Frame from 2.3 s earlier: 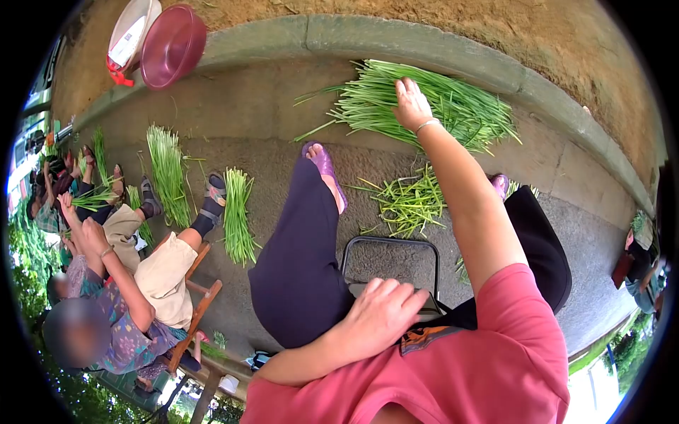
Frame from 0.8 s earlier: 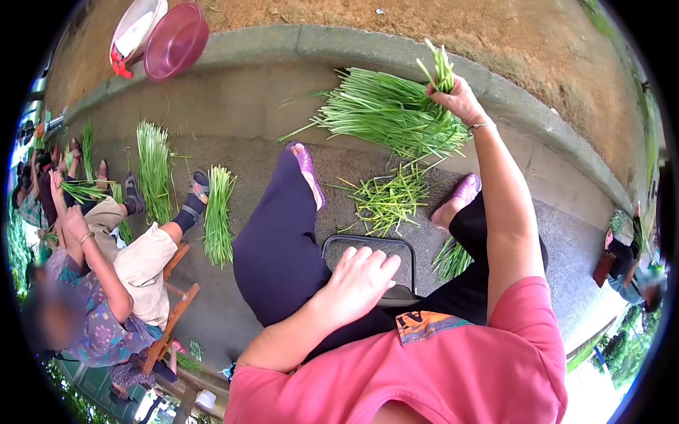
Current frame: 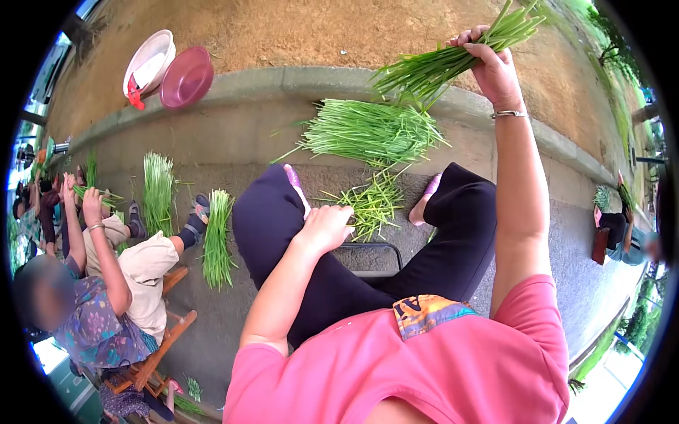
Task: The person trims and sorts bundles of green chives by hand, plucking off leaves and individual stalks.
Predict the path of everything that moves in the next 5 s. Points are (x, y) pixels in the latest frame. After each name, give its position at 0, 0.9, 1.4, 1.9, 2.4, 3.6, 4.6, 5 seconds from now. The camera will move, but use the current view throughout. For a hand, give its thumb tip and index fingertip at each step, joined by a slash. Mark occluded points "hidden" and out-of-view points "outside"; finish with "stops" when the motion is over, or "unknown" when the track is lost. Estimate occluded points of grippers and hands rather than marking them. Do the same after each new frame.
large bunch of green chives: (456, 58) (494, 88) (536, 121) (406, 219) (395, 242) (362, 229) (359, 228) (355, 226)
left hand: (350, 228)/(347, 214) (379, 204)/(384, 205) (352, 210)/(347, 203) (366, 230)/(365, 222) (363, 243)/(373, 215) (379, 229)/(385, 224) (377, 234)/(377, 231) (373, 232)/(371, 230)
right hand: (470, 46)/(471, 37) (553, 78)/(556, 72) (566, 105)/(563, 97) (395, 232)/(383, 220) (386, 266)/(373, 253) (355, 261)/(347, 241) (394, 226)/(398, 227) (407, 232)/(409, 234)

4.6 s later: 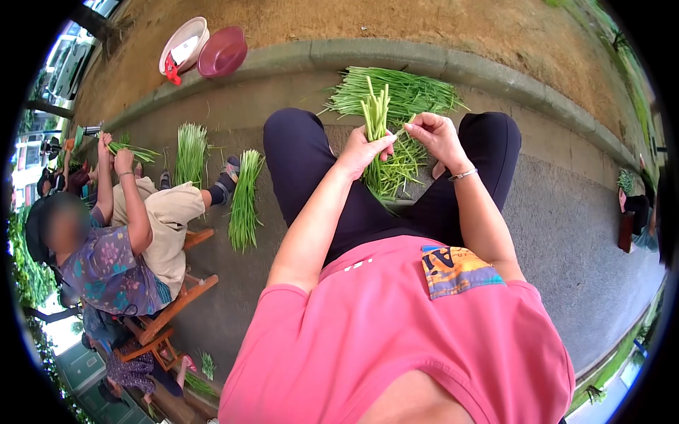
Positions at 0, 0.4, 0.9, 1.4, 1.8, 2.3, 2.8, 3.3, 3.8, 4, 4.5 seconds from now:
small bunch of chive stalks: hidden hidden (393, 129) (422, 126) (429, 134) (409, 130) (416, 127) (431, 127) (418, 138) (424, 137) (415, 139)
left hand: (392, 138)/(392, 137) (390, 139)/(388, 139) (386, 136)/(387, 137) (378, 129)/(380, 133) (384, 134)/(387, 135) (397, 148)/(398, 147) (392, 140)/(392, 139) stops
right hand: (406, 127)/(412, 130) (419, 131)/(422, 136) (401, 142)/(403, 137) (452, 101)/(441, 103) (432, 108)/(426, 113) (394, 111)/(395, 110) (419, 107)/(415, 107) (442, 102)/(434, 102) (406, 120)/(403, 116) (410, 118)/(409, 120) (400, 125)/(400, 127)

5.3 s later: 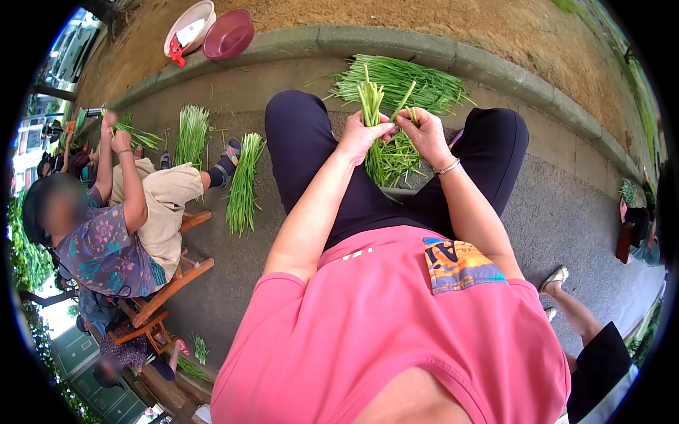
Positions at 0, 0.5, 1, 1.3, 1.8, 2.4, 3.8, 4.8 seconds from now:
right hand: (399, 119)/(400, 118) (407, 113)/(406, 113) (405, 114)/(411, 119) (406, 116)/(413, 121) (408, 116)/(411, 119) (411, 117)/(415, 116) (401, 121)/(398, 123) (397, 122)/(396, 123)

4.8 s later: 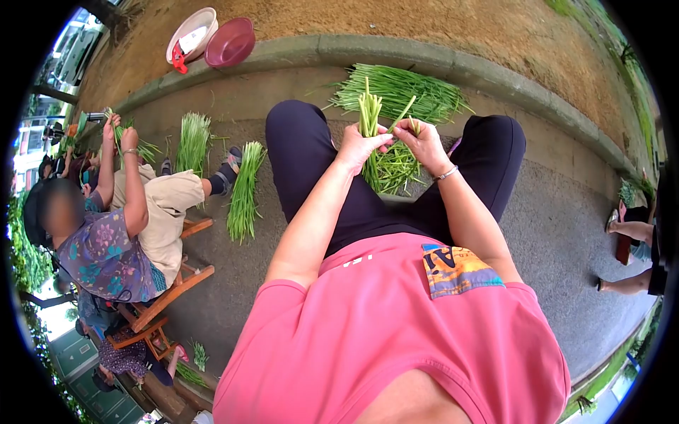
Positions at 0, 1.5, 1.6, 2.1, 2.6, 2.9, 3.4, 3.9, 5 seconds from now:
large bunch of green chives: (369, 134) (370, 135) (369, 134) (376, 137) (369, 134) (377, 139) (374, 138) (371, 134) (387, 131)
small bunch of chive stalks: (416, 138) (420, 136) (422, 133) (417, 137) (429, 132) (424, 137) (427, 134) (446, 126) (430, 130)
left hand: (389, 136)/(386, 130) (389, 135)/(388, 131) (389, 134)/(389, 130) (395, 138)/(393, 133) (387, 130)/(389, 126) (396, 139)/(397, 134) (393, 136)/(395, 135) (388, 130)/(390, 135) (403, 144)/(401, 143)
right hand: (396, 130)/(396, 131) (400, 126)/(398, 126) (404, 122)/(399, 122) (399, 124)/(400, 129) (419, 111)/(413, 119) (413, 114)/(403, 117) (418, 111)/(411, 107) (448, 100)/(441, 108) (418, 111)/(412, 108)

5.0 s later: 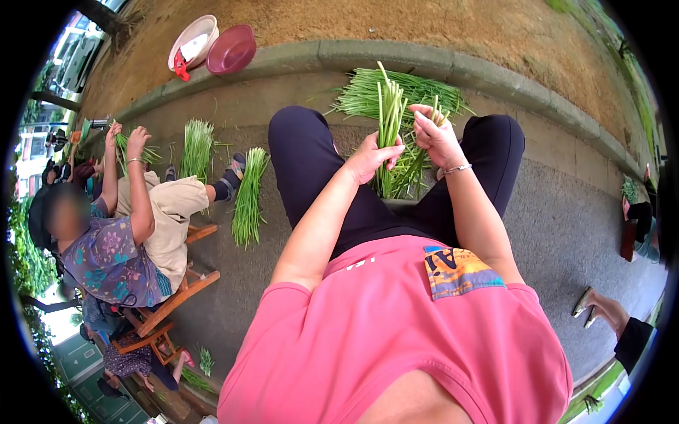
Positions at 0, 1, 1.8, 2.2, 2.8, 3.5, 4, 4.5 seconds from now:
large bunch of green chives: (387, 136) (380, 134) (364, 131) (342, 132) (319, 134) (257, 118) (209, 99) (352, 113)
small bunch of chive stalks: (430, 134) (428, 136) (441, 128) (458, 137) (467, 139) (469, 127) (440, 133) (441, 132)
left hand: (403, 148)/(401, 147) (396, 138)/(397, 139) (380, 128)/(384, 131) (352, 118)/(352, 120) (322, 118)/(325, 122) (271, 91)/(281, 92) (229, 63)/(238, 64) (374, 103)/(374, 108)
right hand: (417, 115)/(411, 112) (418, 118)/(414, 118) (449, 105)/(443, 108) (474, 110)/(468, 110) (489, 114)/(484, 114) (462, 110)/(465, 111) (431, 127)/(434, 127) (424, 121)/(422, 123)

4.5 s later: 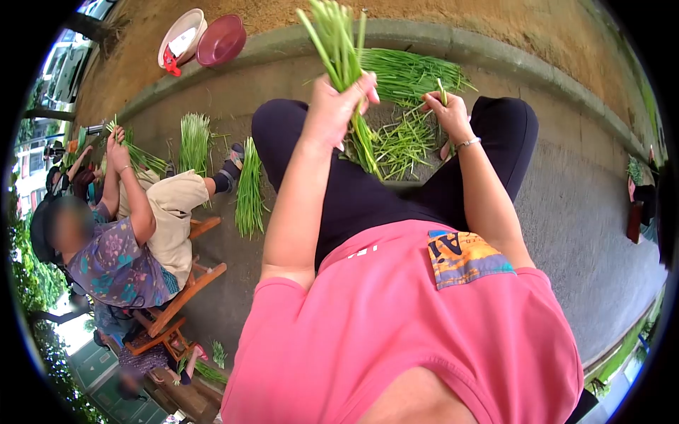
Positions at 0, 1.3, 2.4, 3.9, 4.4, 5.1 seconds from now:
large bunch of green chives: (348, 90) (383, 114) (388, 112) (322, 93) (333, 89) (364, 103)
small bunch of chive stalks: (445, 108) (442, 105) (442, 116) (460, 94) (442, 102) (456, 97)
left hand: (371, 78)/(372, 84) (404, 113)/(410, 108) (407, 118)/(409, 118) (346, 78)/(349, 77) (359, 78)/(363, 77) (383, 99)/(387, 103)
right hand: (426, 97)/(424, 99) (426, 74)/(428, 82) (421, 114)/(422, 115) (442, 84)/(444, 81) (423, 98)/(427, 95) (474, 61)/(462, 64)

